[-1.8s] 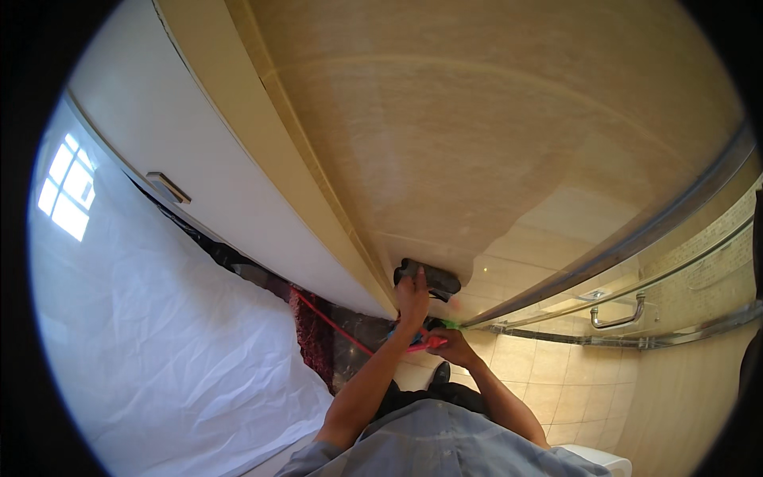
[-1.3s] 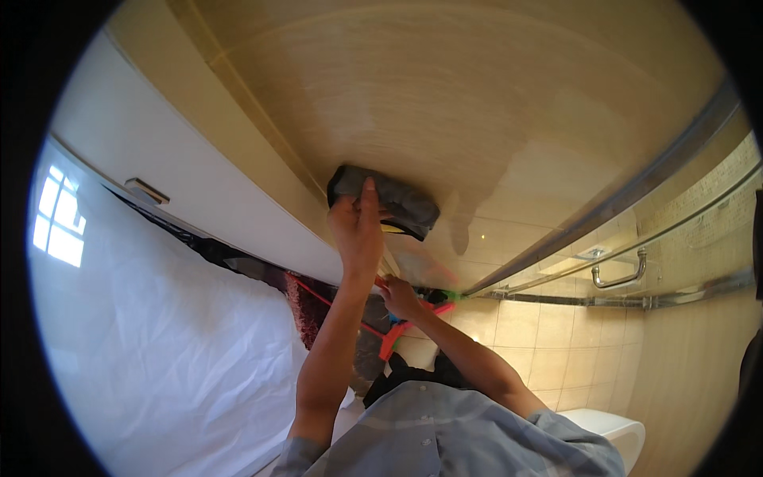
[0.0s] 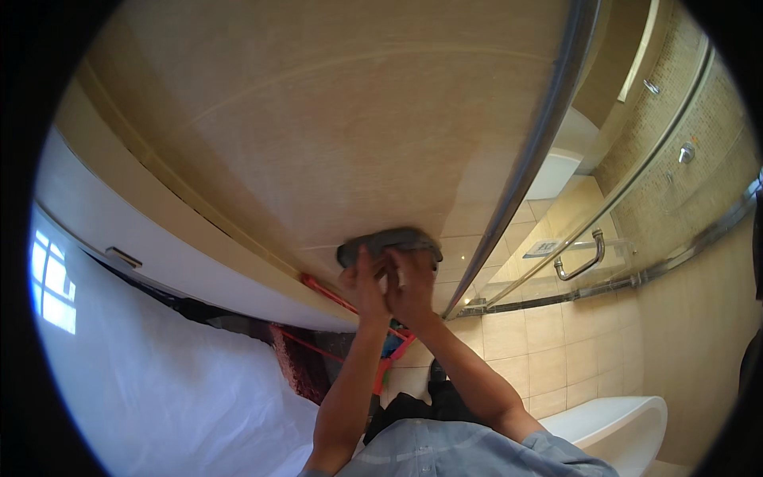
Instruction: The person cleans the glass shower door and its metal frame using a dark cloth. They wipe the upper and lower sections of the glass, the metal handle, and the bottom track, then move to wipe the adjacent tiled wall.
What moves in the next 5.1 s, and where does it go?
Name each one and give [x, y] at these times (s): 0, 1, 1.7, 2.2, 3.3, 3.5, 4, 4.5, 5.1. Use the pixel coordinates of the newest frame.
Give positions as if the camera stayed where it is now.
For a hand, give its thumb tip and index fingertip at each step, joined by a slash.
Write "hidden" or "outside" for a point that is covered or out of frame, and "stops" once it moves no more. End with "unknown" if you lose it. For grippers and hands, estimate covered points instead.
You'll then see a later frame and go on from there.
dark grey cloth: [389, 246] [462, 231] [438, 289] [439, 281] [374, 283] [386, 293] [353, 275] [362, 294] [392, 302]
red long-handled broom: [352, 308] [352, 308] [352, 308] [352, 308] [348, 304] [353, 308] [344, 322] [345, 325] [359, 328]
left hand: [362, 247]/[380, 258] [426, 258]/[430, 229] [413, 306]/[410, 297] [422, 304]/[413, 291] [362, 310]/[353, 306] [365, 313]/[362, 309] [364, 330]/[362, 329] [356, 328]/[354, 326] [364, 332]/[358, 329]
right hand: [393, 267]/[391, 252] [447, 233]/[442, 220] [430, 295]/[427, 288] [428, 284]/[429, 278] [368, 293]/[359, 288] [382, 303]/[372, 299] [346, 286]/[337, 281] [362, 306]/[352, 300] [388, 314]/[378, 308]

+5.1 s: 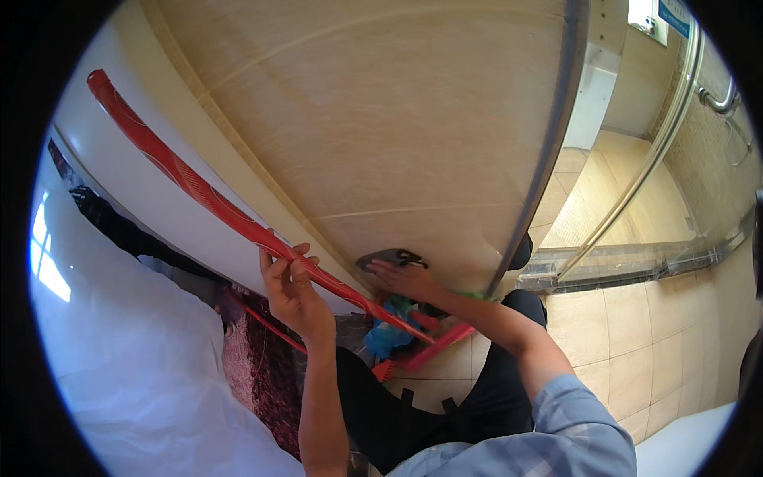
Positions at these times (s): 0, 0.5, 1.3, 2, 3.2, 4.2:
dark grey cloth: [392, 262] [361, 249] [472, 227] [471, 249] [440, 293] [435, 281]
red long-handled broom: [272, 243] [270, 251] [315, 251] [255, 207] stops
left hand: [292, 266]/[281, 259] [287, 273]/[297, 247] [278, 220]/[310, 213] [334, 274]/[305, 267] [435, 345]/[435, 336] [425, 333]/[427, 323]
right hand: [385, 284]/[367, 271] [367, 273]/[344, 260] [459, 243]/[445, 226] [473, 269]/[457, 259] [446, 304]/[433, 300] [445, 293]/[422, 288]

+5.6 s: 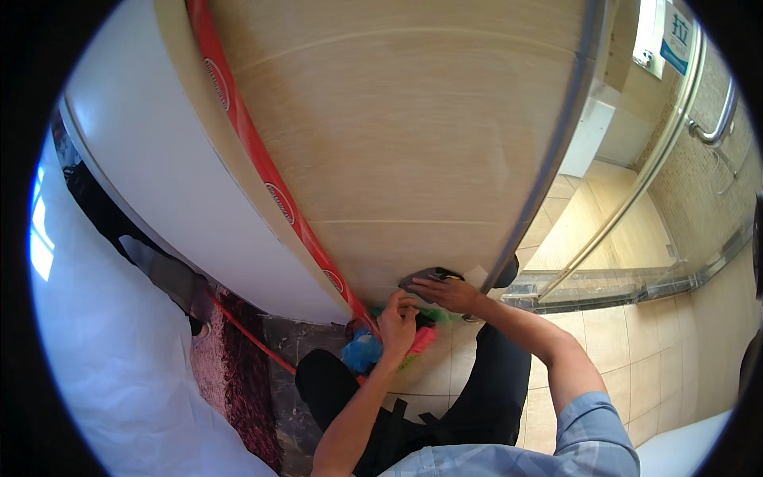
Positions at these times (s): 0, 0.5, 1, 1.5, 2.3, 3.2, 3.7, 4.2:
dark grey cloth: [429, 281] [475, 232] [471, 244] [515, 51] [374, 66] [320, 156] [426, 194] [412, 116]
left hand: [407, 310]/[403, 291] [418, 238]/[417, 237] [420, 228]/[417, 243] [424, 229]/[423, 243] [406, 231]/[412, 229] [321, 250]/[308, 241] [362, 264]/[367, 259] [398, 264]/[397, 245]
right hand: [433, 299]/[415, 288] [459, 241]/[455, 222] [453, 254]/[472, 235] [474, 76]/[499, 22] [360, 107]/[335, 66] [314, 196]/[289, 169] [414, 214]/[391, 196] [396, 145]/[383, 122]

